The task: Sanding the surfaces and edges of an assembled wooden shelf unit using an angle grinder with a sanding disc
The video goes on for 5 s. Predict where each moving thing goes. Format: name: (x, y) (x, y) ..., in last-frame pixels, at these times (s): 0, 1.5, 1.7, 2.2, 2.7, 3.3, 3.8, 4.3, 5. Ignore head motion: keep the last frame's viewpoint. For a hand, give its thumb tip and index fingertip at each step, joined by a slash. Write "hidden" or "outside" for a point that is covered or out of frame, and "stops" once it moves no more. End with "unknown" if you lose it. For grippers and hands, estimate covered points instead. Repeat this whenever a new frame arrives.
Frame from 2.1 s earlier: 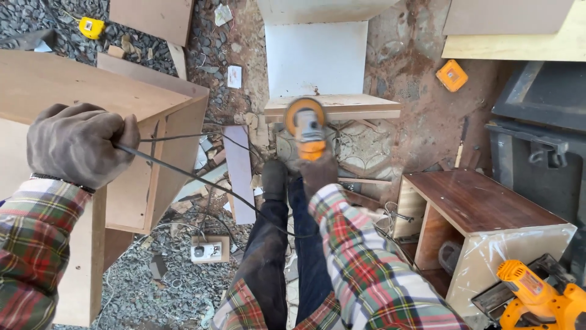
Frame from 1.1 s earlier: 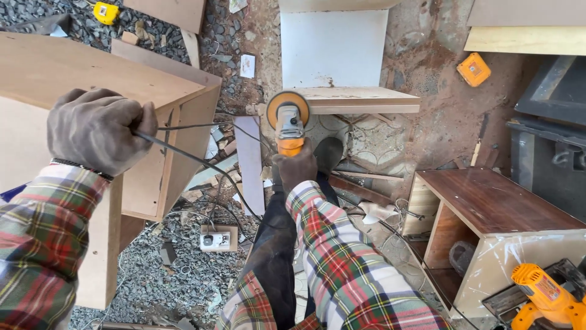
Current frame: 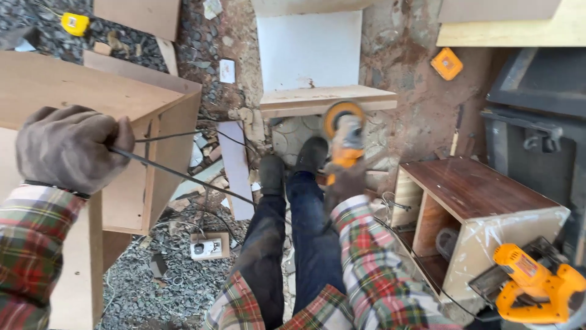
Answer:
orange angle grinder: (346, 142) (275, 137) (292, 141) (306, 123) (298, 135) (267, 132) (296, 132) (358, 129) (260, 134)
black power cord: (197, 181) (192, 179) (195, 177) (202, 167) (199, 177) (189, 171) (195, 177) (203, 176) (192, 172)
right hand: (327, 169)/(344, 155) (273, 167)/(286, 150) (284, 171)/(296, 154) (291, 150)/(308, 138) (290, 164)/(306, 136) (260, 162)/(272, 146) (287, 162)/(296, 142) (340, 159)/(349, 147) (257, 166)/(264, 147)

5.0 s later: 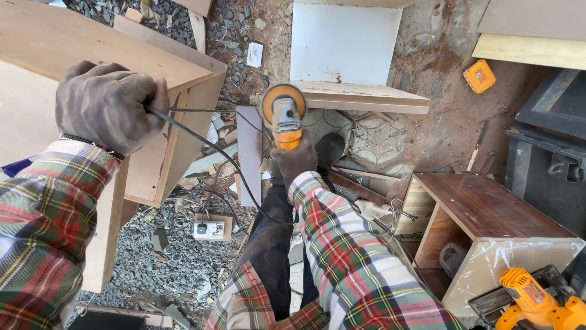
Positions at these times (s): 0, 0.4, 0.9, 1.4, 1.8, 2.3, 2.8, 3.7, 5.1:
orange angle grinder: (287, 123) (334, 135) (397, 134) (309, 120) (273, 117) (415, 139) (332, 129) (413, 136) (270, 137)
black power cord: (220, 151) (225, 156) (229, 157) (219, 150) (217, 144) (239, 160) (225, 157) (232, 149) (203, 139)
left hand: (153, 79)/(133, 115) (156, 82)/(137, 119) (152, 83)/(134, 118) (152, 79)/(142, 116) (150, 81)/(141, 114) (154, 87)/(146, 115) (148, 78)/(133, 117) (154, 82)/(141, 115) (149, 88)/(146, 111)
right hand: (279, 154)/(288, 136) (317, 163)/(326, 147) (374, 159)/(383, 149) (296, 150)/(310, 137) (268, 149)/(279, 133) (388, 157)/(404, 153) (317, 158)/(329, 144) (387, 154)/(403, 149) (269, 164)/(278, 150)

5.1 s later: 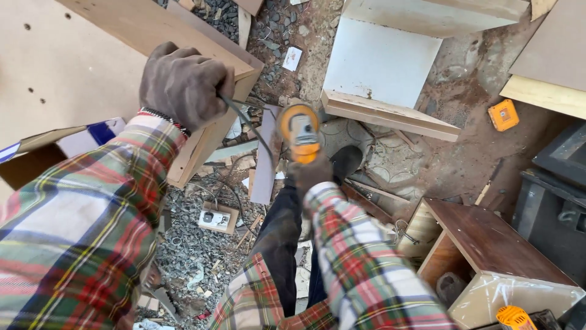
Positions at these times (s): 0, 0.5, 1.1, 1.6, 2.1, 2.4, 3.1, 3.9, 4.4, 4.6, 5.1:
orange angle grinder: (303, 138) (428, 161) (353, 141) (361, 139) (326, 133) (350, 142) (323, 141) (424, 156) (347, 136) (340, 132) (336, 135)
black power cord: (255, 131) (273, 136) (266, 149) (268, 147) (266, 147) (269, 150) (263, 149) (271, 149) (265, 147) stops
left hand: (217, 76)/(209, 97) (220, 75)/(205, 99) (218, 66)/(198, 100) (217, 74)/(203, 100) (220, 70)/(205, 100) (220, 68)/(202, 99) (221, 68)/(204, 100) (211, 68)/(191, 101) stops
right hand: (298, 164)/(307, 153) (399, 177)/(409, 172) (335, 167)/(349, 153) (339, 163)/(355, 151) (312, 162)/(326, 148) (330, 167)/(347, 157) (314, 168)/(327, 151) (396, 175)/(405, 171) (331, 165)/(342, 152) (326, 160)/(337, 149) (329, 161)/(339, 147)

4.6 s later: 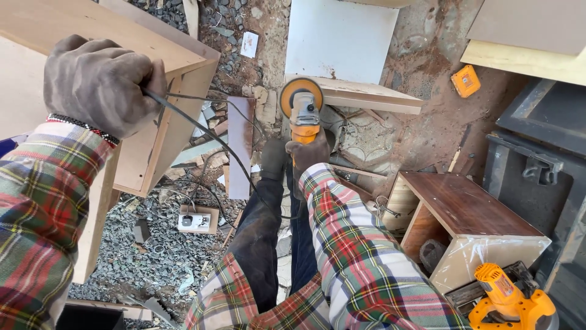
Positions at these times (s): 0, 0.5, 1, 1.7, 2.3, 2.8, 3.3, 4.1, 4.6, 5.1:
orange angle grinder: (305, 116) (302, 119) (342, 124) (363, 126) (332, 121) (350, 123) (382, 126) (347, 123) (385, 123) (287, 120)
black power cord: (218, 140) (219, 144) (222, 143) (222, 142) (223, 143) (223, 142) (234, 144) (219, 141) (226, 139) (218, 140)
right hand: (294, 146)/(304, 133) (297, 147)/(307, 131) (324, 152)/(334, 141) (343, 152)/(354, 142) (315, 151)/(327, 135) (333, 149)/(343, 135) (363, 155)/(368, 148) (331, 150)/(340, 139) (363, 150)/(373, 141) (282, 149)/(291, 136)

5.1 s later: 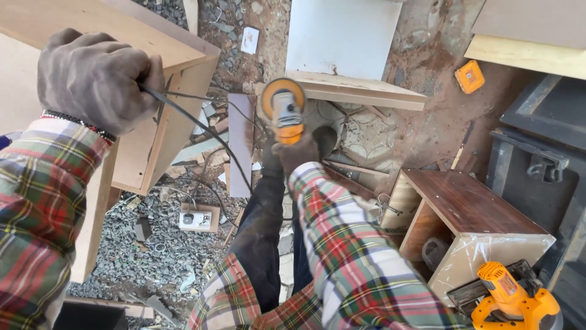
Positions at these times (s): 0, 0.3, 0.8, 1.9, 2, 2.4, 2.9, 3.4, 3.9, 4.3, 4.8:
orange angle grinder: (287, 117) (312, 122) (403, 132) (337, 110) (327, 105) (293, 104) (288, 120) (310, 136) (310, 122) (309, 117) (308, 114)
black power cord: (218, 138) (224, 139) (238, 147) (229, 135) (233, 131) (221, 129) (217, 137) (216, 140) (217, 135) stops
right hand: (283, 147)/(291, 134) (302, 151)/(314, 132) (376, 155)/(388, 147) (319, 139)/(326, 131) (311, 137)/(319, 124) (283, 135)/(296, 126) (282, 151)/(294, 137) (299, 165)/(310, 149) (302, 148)/(316, 138) (302, 147)/(317, 129) (292, 144)/(310, 128)

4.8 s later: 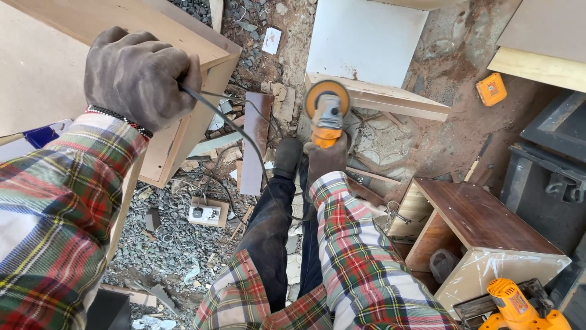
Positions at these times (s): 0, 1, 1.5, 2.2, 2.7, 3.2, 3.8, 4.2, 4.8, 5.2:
black power cord: (245, 136) (242, 134) (254, 116) (249, 128) (245, 135) (246, 137) (247, 135) stops
right hand: (310, 149)/(329, 135) (311, 146)/(328, 131) (314, 141)/(335, 124) (308, 150)/(328, 139) (306, 152)/(327, 140) (313, 154)/(335, 137) (316, 152)/(339, 136) (316, 150)/(339, 133) (315, 152)/(337, 137) (313, 148)/(333, 130)

